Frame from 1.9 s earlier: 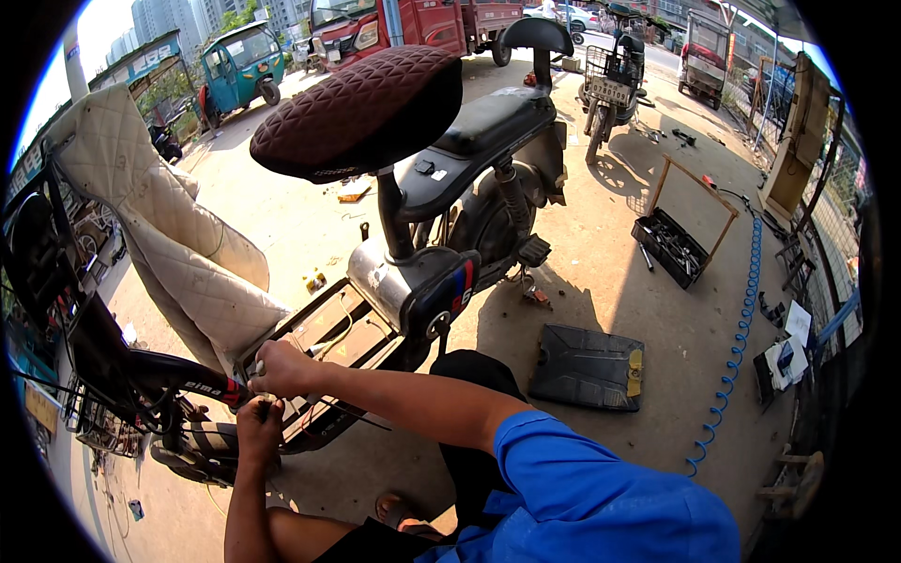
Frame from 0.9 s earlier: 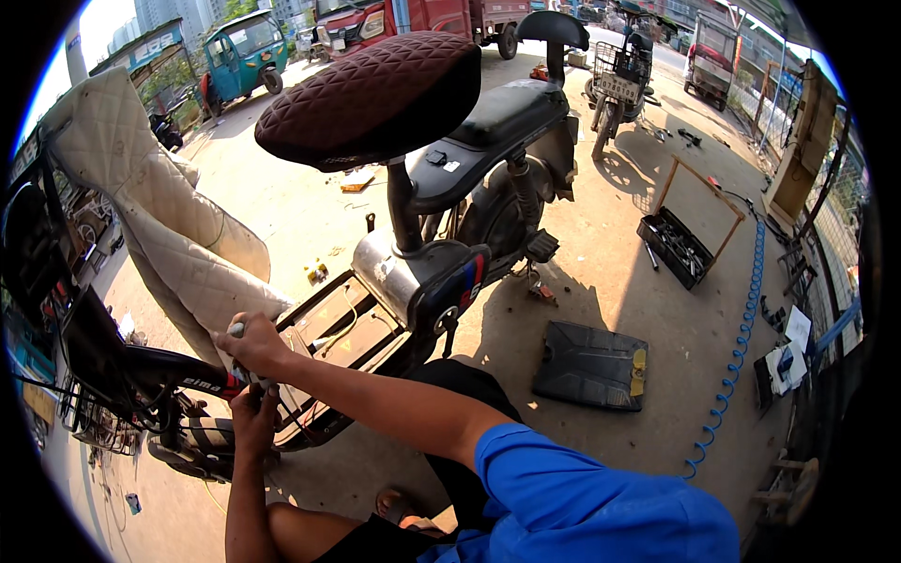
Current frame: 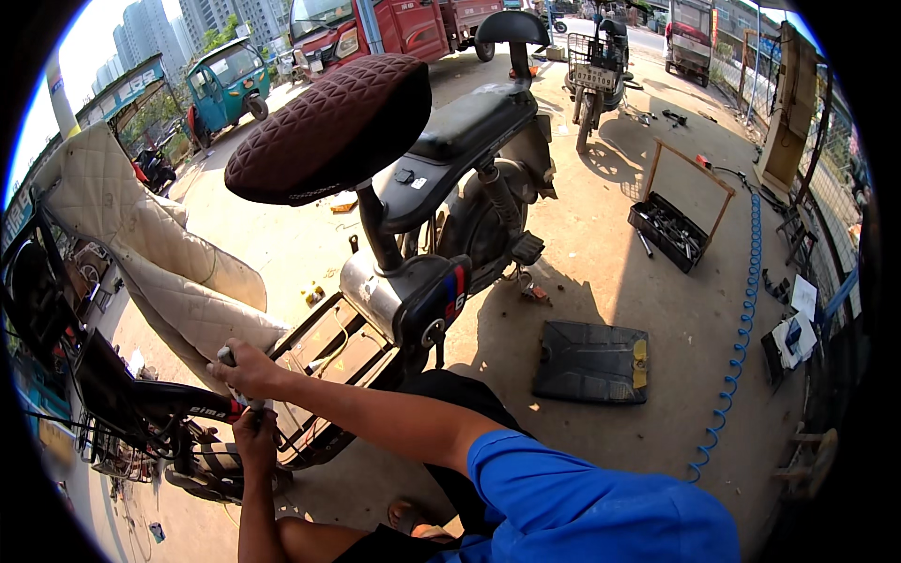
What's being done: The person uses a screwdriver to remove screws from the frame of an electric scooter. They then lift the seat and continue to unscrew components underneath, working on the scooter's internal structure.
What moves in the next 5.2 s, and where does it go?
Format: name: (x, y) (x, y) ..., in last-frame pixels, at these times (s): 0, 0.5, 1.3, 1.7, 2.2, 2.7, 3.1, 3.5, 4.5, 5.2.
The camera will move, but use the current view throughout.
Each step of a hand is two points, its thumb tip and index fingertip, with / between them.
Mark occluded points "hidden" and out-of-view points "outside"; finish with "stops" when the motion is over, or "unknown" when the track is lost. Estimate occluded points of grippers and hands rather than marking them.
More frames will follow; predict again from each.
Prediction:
long screwdriver with dark and grey handle: (239, 391) (230, 392) (211, 360) (209, 354) (211, 358) (210, 357) (212, 355) (212, 357) (189, 369) (187, 354)
left hand: (270, 411)/(273, 417) (248, 412)/(253, 416) (231, 367)/(221, 359) (225, 373)/(222, 362) (224, 375)/(225, 366) (226, 375)/(226, 365) (228, 374)/(226, 363) (237, 381)/(236, 377) (247, 407)/(249, 416) (255, 408)/(257, 407)
right hand: (210, 367)/(223, 362) (200, 373)/(212, 362) (192, 352)/(199, 339) (189, 342)/(200, 334) (193, 344)/(199, 337) (192, 346)/(201, 337) (192, 346)/(202, 336) (189, 346)/(182, 312) (159, 351)/(171, 356) (163, 345)/(175, 350)

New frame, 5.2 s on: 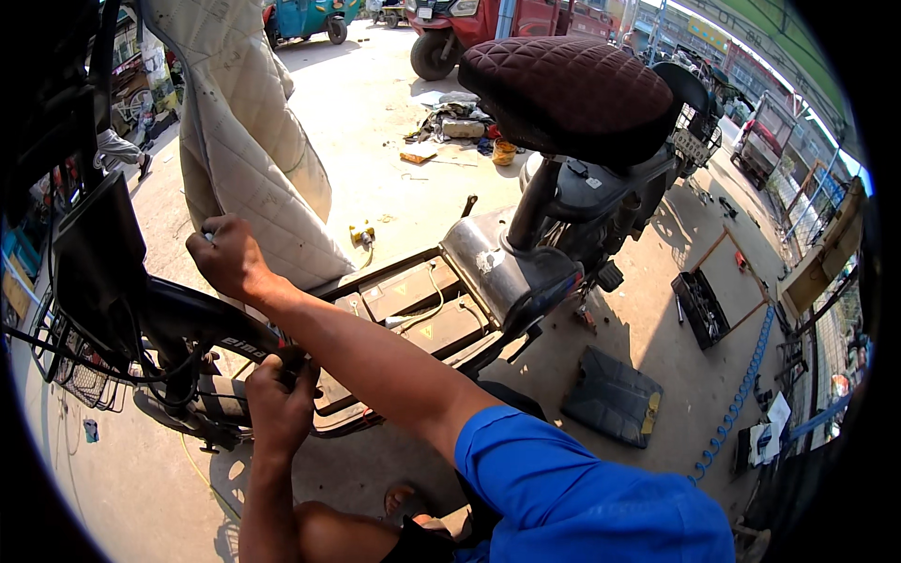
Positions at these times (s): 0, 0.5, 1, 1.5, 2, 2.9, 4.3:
long screwdriver with dark and grey handle: (225, 260) (257, 293) (244, 289) (256, 283) (252, 291) (260, 295) (253, 303)
left hand: (311, 361)/(308, 358) (309, 356)/(305, 357) (369, 398)/(365, 392) (408, 424)/(389, 410) (400, 428)/(384, 414) (414, 413)/(407, 380) (414, 413)/(409, 371)
right hand: (196, 239)/(208, 250) (209, 225)/(216, 234) (191, 245)/(205, 261) (209, 231)/(218, 251) (210, 251)/(227, 236) (220, 225)/(225, 222) (213, 250)/(209, 243)

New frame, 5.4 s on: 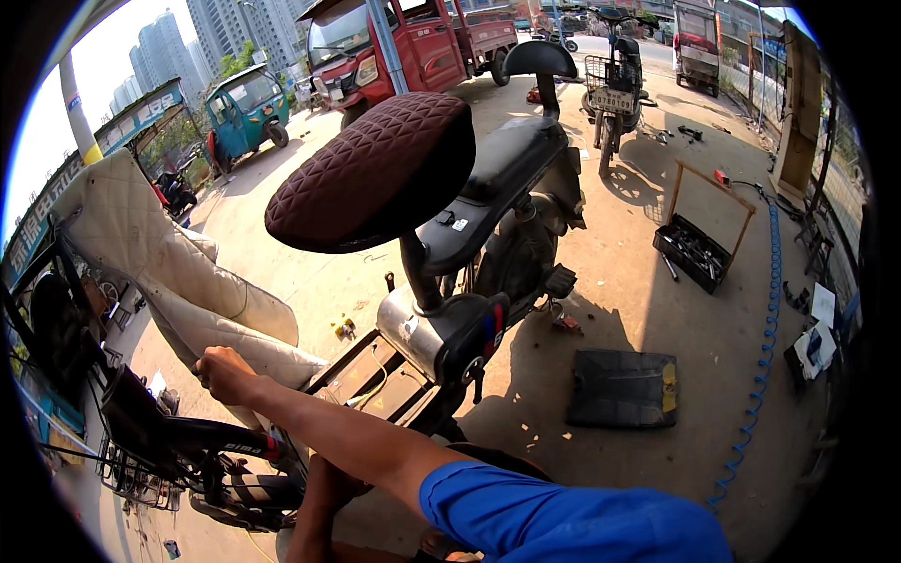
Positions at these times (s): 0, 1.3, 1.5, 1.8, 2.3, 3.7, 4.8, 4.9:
long screwdriver with dark and grey handle: (251, 414) (240, 394) (237, 398) (238, 396) (240, 394) (239, 400) stops
left hand: (387, 484)/(364, 442) (391, 460)/(388, 451) (394, 460)/(390, 451) (394, 462)/(392, 453) (395, 463)/(392, 452) (394, 462)/(390, 452) (391, 464)/(380, 461) (391, 464)/(380, 461)

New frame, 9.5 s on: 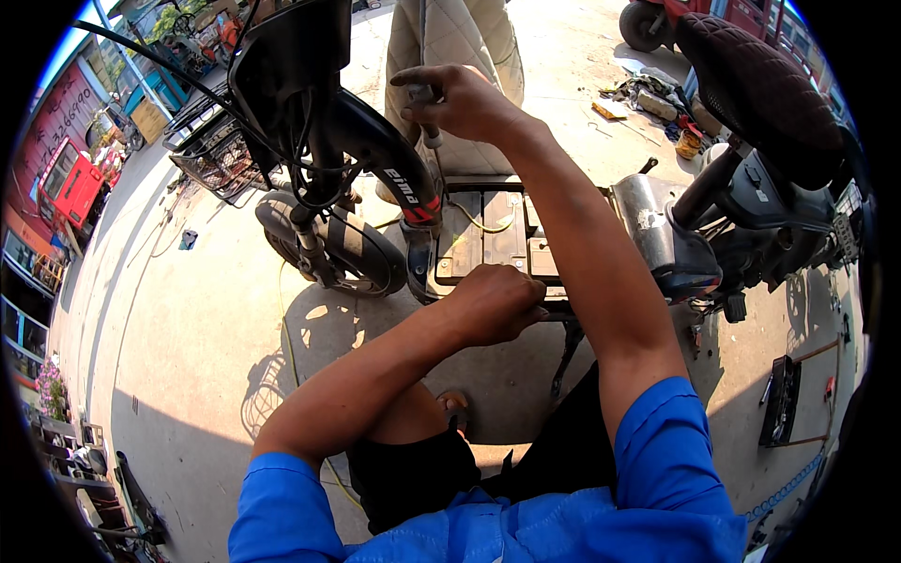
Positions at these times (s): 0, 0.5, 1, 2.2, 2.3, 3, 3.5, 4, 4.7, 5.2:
long screwdriver with dark and grey handle: (431, 137) (430, 136) (432, 134) (436, 136) (437, 136) (438, 137) (437, 138) (434, 142) (437, 138) (450, 68)
short yellow battery jumper wire: (480, 227) (480, 227) (480, 227) (480, 227) (480, 227) (506, 222) (506, 221) (487, 209) (472, 223) (378, 257)
left hand: (537, 316)/(523, 306) (538, 317)/(522, 307) (535, 306)/(515, 298) (490, 236)/(491, 233) (493, 234)/(495, 230) (488, 227)/(489, 215) (500, 212)/(493, 211) (486, 207)/(483, 206) (468, 221)/(470, 211) (370, 240)/(370, 232)
right hand: (416, 109)/(399, 77) (411, 109)/(401, 74) (412, 106)/(403, 77) (414, 109)/(405, 84) (418, 105)/(406, 82) (422, 109)/(405, 85) (424, 108)/(402, 83) (421, 111)/(394, 92) (418, 93)/(412, 61) outside

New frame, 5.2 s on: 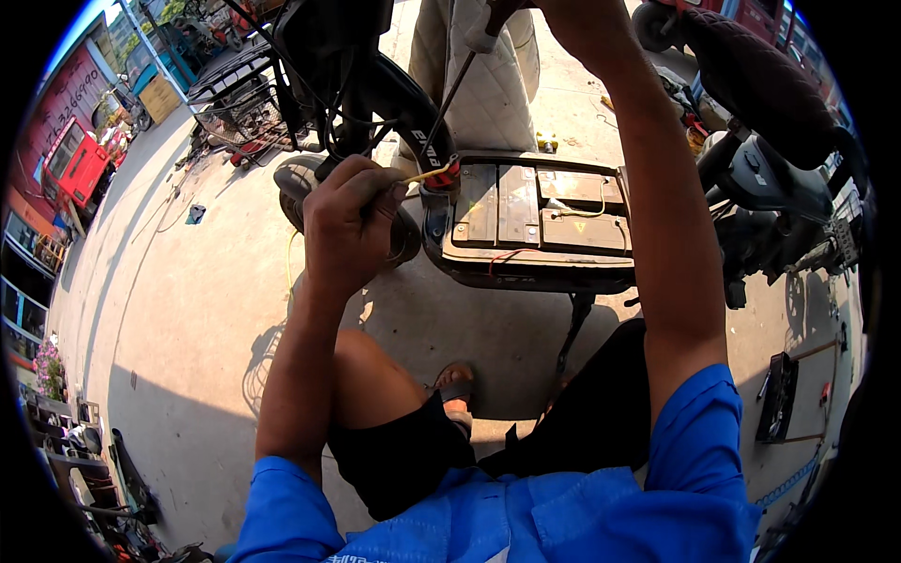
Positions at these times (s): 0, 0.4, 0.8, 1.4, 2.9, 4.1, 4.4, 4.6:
long screwdriver with dark and grey handle: (480, 41) (590, 58) (593, 180) (603, 229) (527, 349) (510, 363) (507, 334) (532, 289)
short yellow battery jumper wire: (425, 175) (371, 230) hidden hidden hidden hidden hidden hidden
left hand: (400, 187)/(400, 179) (350, 240)/(350, 240) (382, 342)/(378, 340) (384, 338)/(381, 338) (497, 247)/(502, 196) (500, 246)/(496, 212) (482, 242)/(483, 216) (482, 244)/(487, 215)
right hand: outside outside (589, 110)/(584, 85) (602, 174)/(595, 160) (532, 347)/(524, 330) (517, 349)/(511, 347) (507, 318)/(505, 313) (548, 245)/(546, 231)

